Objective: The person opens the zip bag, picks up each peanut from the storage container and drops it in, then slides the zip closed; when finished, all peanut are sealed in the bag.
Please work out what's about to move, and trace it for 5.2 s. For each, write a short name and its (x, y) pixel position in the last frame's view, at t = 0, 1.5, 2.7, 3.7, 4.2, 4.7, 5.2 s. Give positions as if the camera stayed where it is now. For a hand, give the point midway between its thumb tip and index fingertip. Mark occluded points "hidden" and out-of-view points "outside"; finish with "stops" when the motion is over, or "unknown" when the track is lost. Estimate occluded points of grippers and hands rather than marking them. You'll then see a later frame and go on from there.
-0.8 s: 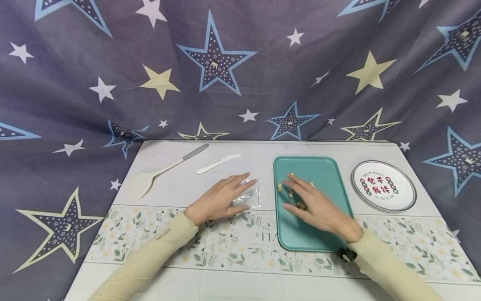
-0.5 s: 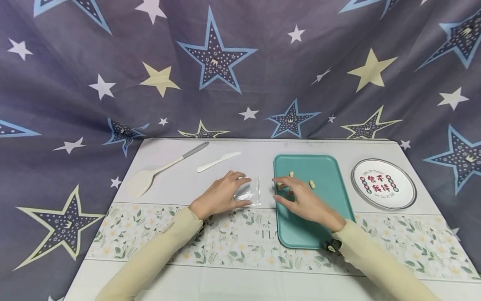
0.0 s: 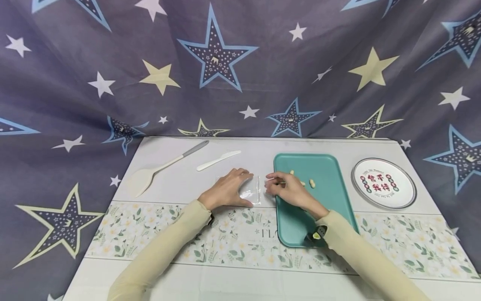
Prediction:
left hand: (249, 189) (248, 187) (246, 179) (248, 183) stops
right hand: (263, 182) (252, 188) (249, 185) (247, 189) (248, 189) stops

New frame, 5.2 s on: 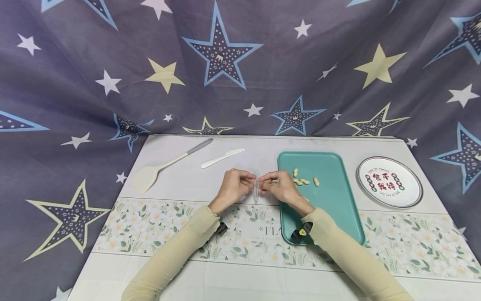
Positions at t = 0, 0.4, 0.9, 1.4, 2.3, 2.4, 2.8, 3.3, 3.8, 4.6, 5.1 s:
left hand: (249, 181) (245, 179) (250, 178) (259, 179) stops
right hand: (254, 183) (257, 181) (259, 178) (257, 177) (259, 177) (259, 178) (259, 175) (253, 177) (252, 177) (253, 175) (263, 170)

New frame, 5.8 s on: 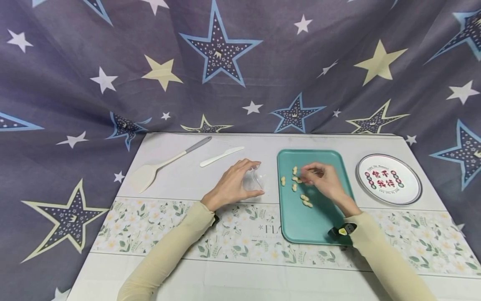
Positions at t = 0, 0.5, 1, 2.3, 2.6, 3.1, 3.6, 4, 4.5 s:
peanut in shell: (316, 180) (316, 180) (315, 177) (303, 173) (293, 173) (275, 173) (266, 175) (263, 176) hidden
right hand: (297, 171) (310, 175) (310, 177) (298, 174) (287, 173) (269, 175) (260, 177) (257, 179) (261, 177)

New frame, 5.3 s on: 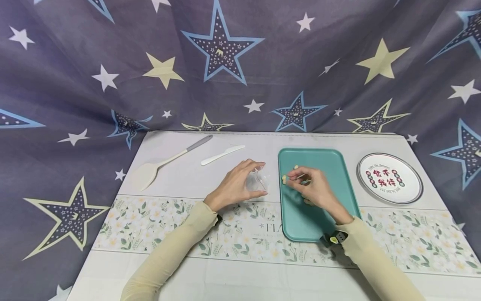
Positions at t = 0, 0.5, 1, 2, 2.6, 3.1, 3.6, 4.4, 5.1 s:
peanut in shell: (309, 203) (309, 203) (308, 201) (307, 201) (307, 197) (298, 190) (281, 183) (264, 178) (263, 180)
right hand: (283, 180) (297, 188) (303, 201) (302, 203) (301, 199) (292, 192) (275, 184) (258, 179) (259, 182)

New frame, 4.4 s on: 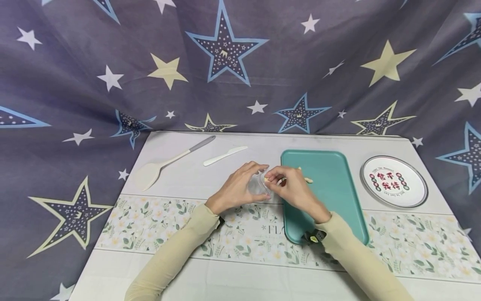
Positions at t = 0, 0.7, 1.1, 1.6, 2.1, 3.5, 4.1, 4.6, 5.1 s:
peanut in shell: (306, 199) (306, 199) (306, 199) (306, 199) (306, 199) (305, 203) (303, 196) (298, 189) (287, 182)
right hand: (261, 181) (261, 183) (265, 182) (279, 183) (293, 190) (298, 203) (296, 197) (291, 189) (281, 183)

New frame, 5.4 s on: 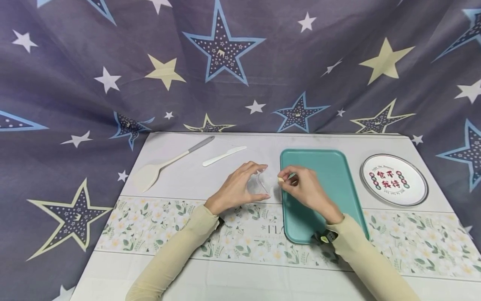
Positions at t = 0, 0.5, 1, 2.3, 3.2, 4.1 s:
peanut in shell: (280, 179) (270, 178) (266, 180) hidden hidden hidden
right hand: (274, 180) (263, 180) (260, 181) (278, 176) (305, 178) (301, 176)

